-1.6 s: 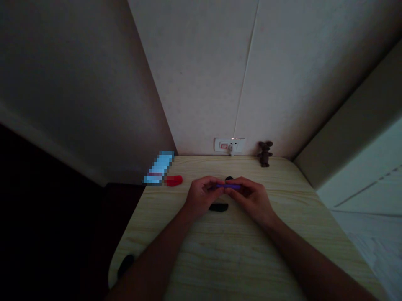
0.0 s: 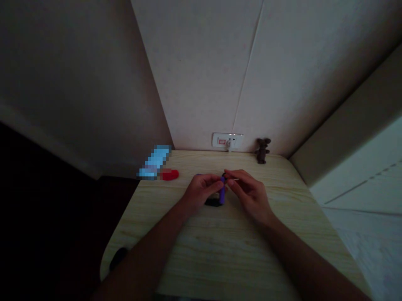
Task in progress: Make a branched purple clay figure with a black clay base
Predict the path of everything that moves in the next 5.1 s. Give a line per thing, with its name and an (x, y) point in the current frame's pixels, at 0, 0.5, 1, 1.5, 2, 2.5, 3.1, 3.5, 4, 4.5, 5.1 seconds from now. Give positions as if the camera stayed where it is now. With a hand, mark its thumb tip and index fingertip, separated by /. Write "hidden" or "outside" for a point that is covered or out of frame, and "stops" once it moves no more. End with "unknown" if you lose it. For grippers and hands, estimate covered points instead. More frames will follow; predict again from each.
thin purple clay strip: (222, 192) (218, 195) (224, 182) (217, 181) (222, 180) (222, 183) (223, 183) (222, 181) stops
right hand: (228, 181)/(224, 174) (224, 186)/(221, 185) (226, 183)/(226, 183) (227, 181)/(228, 179) (226, 185)/(226, 181) (222, 188)/(224, 184) (226, 185)/(225, 185) (225, 183)/(225, 180) (224, 185)/(225, 185) (222, 187)/(224, 184) (224, 187)/(224, 181)

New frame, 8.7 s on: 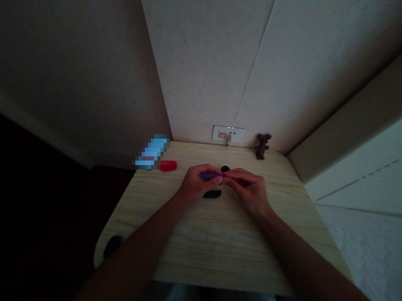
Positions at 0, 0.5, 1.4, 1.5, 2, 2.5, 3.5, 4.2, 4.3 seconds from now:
thin purple clay strip: (213, 176) (214, 175) (223, 175) (224, 175) (223, 176) (216, 188) (223, 175) stops

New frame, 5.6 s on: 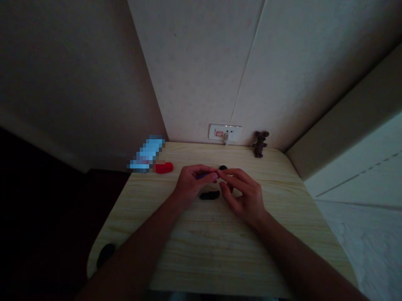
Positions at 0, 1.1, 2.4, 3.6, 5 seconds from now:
thin purple clay strip: (206, 175) (215, 170) (221, 177) (227, 174) (220, 180)
left hand: (220, 175)/(217, 172) (216, 166)/(218, 168) (222, 174)/(222, 181) (220, 174)/(218, 170) (223, 175)/(221, 173)
right hand: (223, 185)/(216, 174) (219, 188)/(216, 164) (224, 178)/(218, 175) (225, 178)/(228, 172) (223, 178)/(223, 173)

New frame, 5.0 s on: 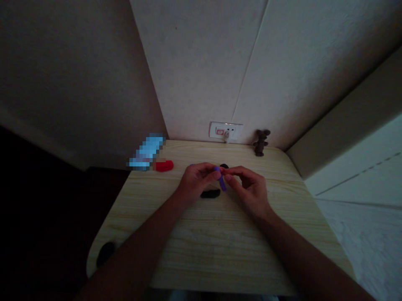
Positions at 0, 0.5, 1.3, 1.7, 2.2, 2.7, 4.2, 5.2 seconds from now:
thin purple clay strip: (220, 179) (218, 174) (214, 171) (216, 173) (223, 176) (222, 177) (212, 176) (212, 175)
left hand: (224, 174)/(222, 172) (227, 177)/(227, 175) (224, 177)/(219, 167) (225, 177)/(218, 173) (227, 179)/(226, 179) (225, 177)/(226, 179) (218, 167)/(218, 173) (218, 167)/(219, 171)
right hand: (224, 176)/(224, 172) (225, 175)/(224, 172) (223, 179)/(224, 174) (224, 178)/(227, 170) (226, 180)/(223, 173) (226, 180)/(220, 174) (222, 187)/(216, 165) (218, 191)/(215, 162)

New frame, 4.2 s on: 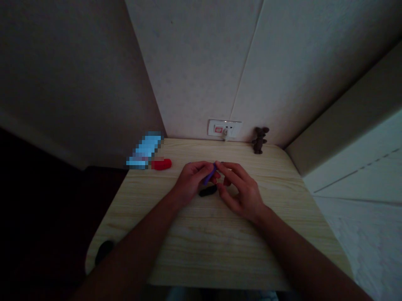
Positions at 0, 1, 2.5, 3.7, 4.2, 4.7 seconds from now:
thin purple clay strip: (210, 174) (211, 173) (211, 173) (214, 167) (219, 171) (221, 173)
right hand: (220, 185)/(214, 163) (217, 188)/(213, 160) (212, 192)/(214, 158) (216, 190)/(213, 160) (220, 185)/(215, 164) (223, 177)/(217, 170)

